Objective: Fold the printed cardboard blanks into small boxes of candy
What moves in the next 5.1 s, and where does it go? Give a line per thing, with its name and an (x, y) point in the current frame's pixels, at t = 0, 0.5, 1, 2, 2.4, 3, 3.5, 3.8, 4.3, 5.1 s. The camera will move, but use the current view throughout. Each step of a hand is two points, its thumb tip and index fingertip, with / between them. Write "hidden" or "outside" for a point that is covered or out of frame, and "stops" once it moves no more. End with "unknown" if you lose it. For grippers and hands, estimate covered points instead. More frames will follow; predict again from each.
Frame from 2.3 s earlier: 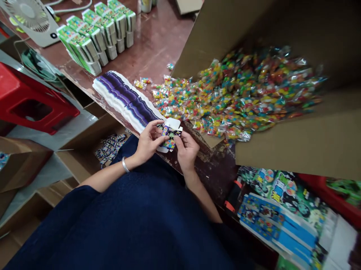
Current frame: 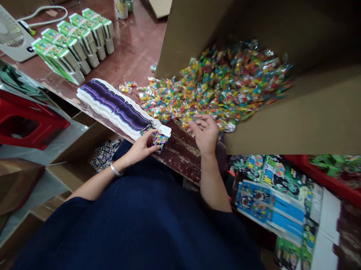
small purple printed candy box: (161, 138) (160, 138) (161, 142) (145, 145) hidden hidden hidden hidden hidden hidden
small purple printed candy box: hidden hidden hidden (150, 130) (150, 133) (152, 142) (155, 147) (155, 138) (156, 144) (156, 145)
left hand: (160, 147)/(160, 135) (162, 142)/(158, 133) (164, 144)/(157, 134) (141, 146)/(145, 138) (138, 137)/(140, 127) (154, 146)/(153, 143) (158, 151)/(161, 145) (156, 139)/(154, 136) (157, 144)/(156, 134) (156, 146)/(155, 130)
right hand: (187, 120)/(191, 119) (166, 130)/(166, 132) (165, 134)/(168, 134) (158, 139)/(157, 136) (160, 128)/(159, 127) (165, 130)/(166, 131) (156, 146)/(162, 143) (159, 138)/(161, 135) (161, 135)/(160, 134) (160, 131)/(164, 136)

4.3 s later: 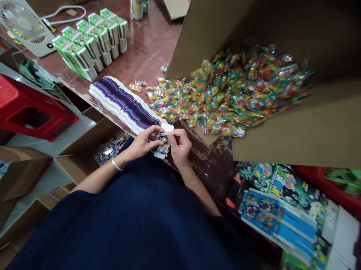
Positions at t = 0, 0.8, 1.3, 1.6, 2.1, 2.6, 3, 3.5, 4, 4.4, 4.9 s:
small purple printed candy box: (163, 143) (163, 144) (165, 149) (165, 140) (168, 142) (167, 142) (168, 137) (166, 143) (164, 142) (152, 138) hidden
clear packet of colorful candy: hidden hidden hidden (203, 128) (186, 129) hidden hidden hidden hidden hidden hidden
left hand: (164, 144)/(163, 133) (163, 145)/(163, 129) (163, 146)/(159, 141) (159, 147)/(162, 136) (165, 147)/(167, 139) (165, 146)/(167, 142) (164, 144)/(166, 131) (168, 144)/(163, 134) (162, 144)/(162, 130) (145, 143)/(150, 136) (152, 135)/(155, 123)
right hand: (168, 135)/(168, 134) (168, 131)/(171, 136) (175, 133)/(176, 133) (201, 130)/(204, 126) (187, 129)/(190, 122) (176, 137)/(169, 133) (173, 137)/(169, 136) (171, 135)/(174, 134) (167, 132)/(170, 134) (168, 135)/(166, 131) (168, 128)/(166, 123)

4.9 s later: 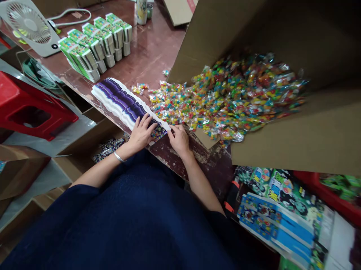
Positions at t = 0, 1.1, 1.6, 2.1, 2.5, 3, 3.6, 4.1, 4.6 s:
small purple printed candy box: (159, 132) (165, 134) (170, 132) (169, 141) (162, 142) (162, 143) (165, 146) (168, 139) (169, 136)
clear packet of colorful candy: hidden hidden hidden hidden hidden hidden (192, 128) (184, 133) hidden
left hand: (152, 137)/(156, 125) (165, 136)/(169, 134) (171, 137)/(169, 137) (170, 140)/(171, 128) (166, 140)/(161, 129) (161, 143)/(165, 130) (160, 141)/(156, 132) (164, 146)/(167, 137) (168, 141)/(166, 127)
right hand: (168, 131)/(167, 126) (175, 130)/(174, 123) (173, 136)/(179, 131) (174, 134)/(176, 129) (165, 130)/(172, 129) (166, 130)/(169, 135) (188, 128)/(192, 125) (188, 131)/(192, 127) (174, 133)/(173, 129)

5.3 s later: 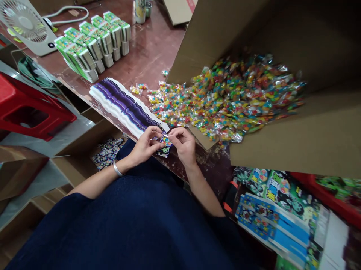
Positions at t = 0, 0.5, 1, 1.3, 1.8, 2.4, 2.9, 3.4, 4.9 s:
small purple printed candy box: hidden hidden (157, 133) (157, 132) (158, 134) (162, 141) (165, 135) (165, 144) (164, 151)
left hand: (166, 144)/(160, 134) (162, 144)/(164, 132) (132, 140)/(136, 133) (151, 138)/(155, 127) (151, 139)/(154, 130) (162, 141)/(167, 138) (166, 138)/(164, 139) (165, 141)/(168, 128) (162, 148)/(157, 142)
right hand: (169, 136)/(172, 137) (167, 132)/(169, 138) (170, 131)/(168, 129) (165, 131)/(166, 129) (169, 131)/(169, 131) (168, 140)/(170, 129) (171, 138)/(174, 133) (170, 136)/(172, 132) (188, 128)/(188, 127)

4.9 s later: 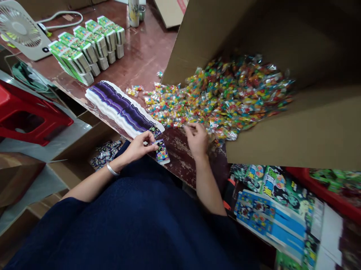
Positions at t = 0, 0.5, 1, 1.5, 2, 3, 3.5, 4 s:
small purple printed candy box: (161, 151) (161, 141) (166, 142) (165, 139) (163, 137) (163, 142) (160, 145) hidden
clear packet of colorful candy: hidden (197, 131) (172, 132) (168, 130) hidden hidden hidden hidden
left hand: (159, 148)/(153, 143) (158, 149)/(160, 143) (165, 146)/(165, 140) (163, 145)/(162, 130) (161, 144)/(162, 128) (163, 144)/(161, 130) (160, 145)/(164, 136) (143, 139)/(148, 130)
right hand: (184, 128)/(184, 127) (197, 126)/(196, 126) (179, 127)/(179, 128) (173, 134)/(172, 133) (171, 134)/(170, 135) (167, 135)/(170, 135) (164, 141)/(165, 141) (163, 131)/(162, 128)

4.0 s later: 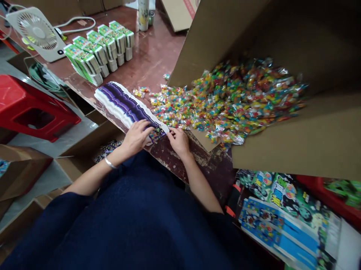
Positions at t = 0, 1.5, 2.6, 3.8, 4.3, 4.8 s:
small purple printed candy box: (157, 133) (166, 140) (162, 148) (161, 139) (161, 135) (170, 139)
clear packet of colorful candy: hidden hidden hidden hidden (193, 125) (174, 133)
left hand: (147, 139)/(152, 130) (166, 140)/(163, 138) (161, 146)/(162, 133) (159, 149)/(161, 142) (161, 142)/(161, 138) (166, 145)/(168, 139)
right hand: (168, 132)/(167, 129) (170, 140)/(171, 138) (166, 136)/(169, 137) (187, 124)/(184, 121) (194, 122)/(193, 121) (176, 128)/(178, 130)

